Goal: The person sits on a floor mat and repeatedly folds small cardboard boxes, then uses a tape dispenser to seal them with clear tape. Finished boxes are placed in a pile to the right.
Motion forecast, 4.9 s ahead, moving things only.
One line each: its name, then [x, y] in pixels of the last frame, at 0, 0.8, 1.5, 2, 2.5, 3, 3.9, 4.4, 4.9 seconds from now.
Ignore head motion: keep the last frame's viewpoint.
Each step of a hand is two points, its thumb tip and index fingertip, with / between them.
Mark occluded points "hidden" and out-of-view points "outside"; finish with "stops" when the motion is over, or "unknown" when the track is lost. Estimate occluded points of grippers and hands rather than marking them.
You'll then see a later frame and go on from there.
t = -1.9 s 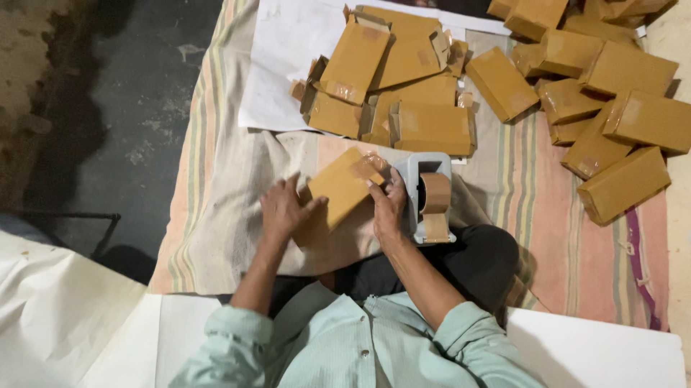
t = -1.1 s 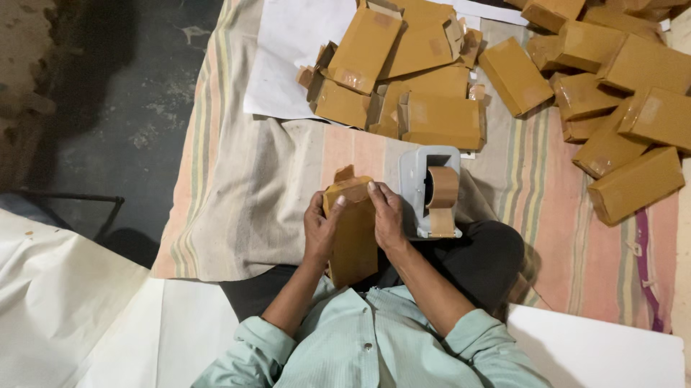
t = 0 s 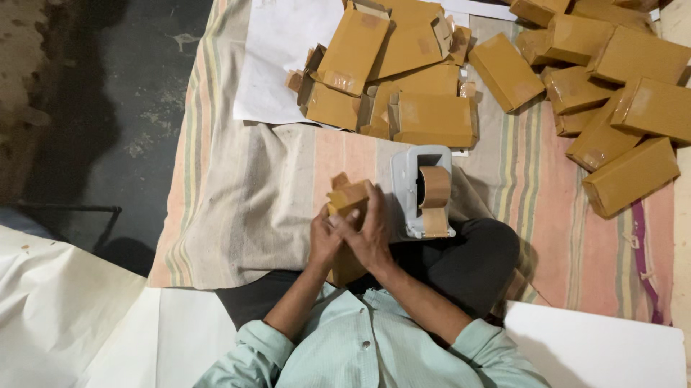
small brown cardboard box: [349, 232] [347, 240] [361, 208] [371, 217] [370, 217] [384, 206] [384, 206] [384, 206] [371, 211]
strip of brown tape: hidden hidden hidden hidden hidden [441, 229] [440, 259] [424, 278] [404, 269]
left hand: [353, 219]/[347, 206] [337, 195]/[336, 177] [346, 183]/[341, 173] [357, 187]/[349, 179] [356, 184]/[345, 170] [401, 230]/[397, 211] [436, 255]/[415, 268] [428, 259]/[413, 276] [375, 203]/[340, 151]
right hand: [336, 220]/[369, 183] [359, 193]/[347, 192] [432, 232]/[436, 225] [434, 219]/[427, 225] [441, 225]/[443, 227] [442, 235]/[439, 246] [439, 269]/[435, 280] [419, 283]/[418, 290] [406, 278]/[401, 281]

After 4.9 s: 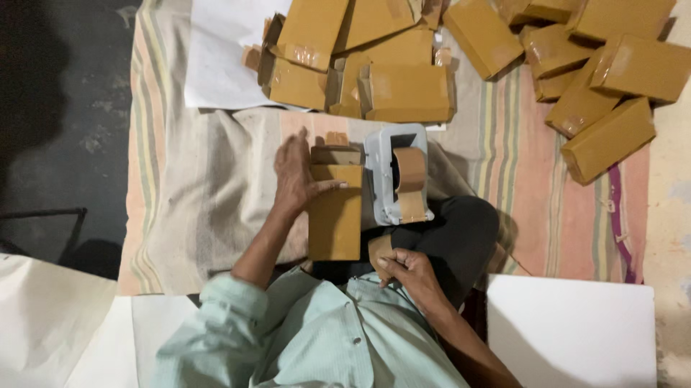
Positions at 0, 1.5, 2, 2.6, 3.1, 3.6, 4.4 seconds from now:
small brown cardboard box: [335, 209] [287, 249] [280, 241] [293, 249] [300, 251] [302, 246] [302, 246]
strip of brown tape: [380, 251] [331, 188] [329, 189] [330, 207] [342, 213] [337, 218] [331, 218]
left hand: [345, 186]/[304, 131] [325, 212]/[296, 175] [326, 212]/[301, 178] [332, 226]/[319, 195] [328, 233]/[327, 199] [335, 250]/[326, 200] [333, 243]/[326, 202]
right hand: [382, 260]/[378, 263] [331, 184]/[330, 200] [327, 189]/[327, 197] [325, 197]/[330, 209] [335, 219]/[338, 226] [345, 256]/[354, 271] [332, 225]/[339, 187]

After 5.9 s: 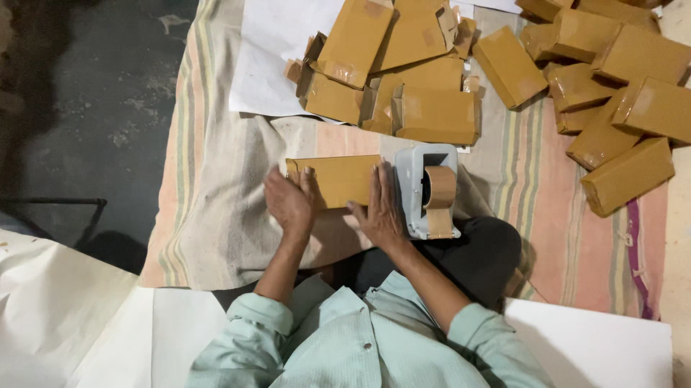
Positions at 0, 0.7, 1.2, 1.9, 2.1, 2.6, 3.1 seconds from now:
small brown cardboard box: [337, 181] [345, 172] [340, 171] [341, 167] [339, 160] [343, 157] [339, 163]
left hand: [311, 172]/[276, 169] [351, 163]/[326, 130] [346, 198]/[313, 148] [309, 197]/[318, 145] [317, 179]/[304, 159] [343, 156]/[308, 120] [331, 201]/[310, 124]
right hand: [351, 201]/[378, 166] [341, 204]/[369, 147] [343, 204]/[372, 147] [348, 200]/[368, 151] [350, 179]/[374, 158] [355, 147]/[378, 121] [332, 173]/[370, 131]

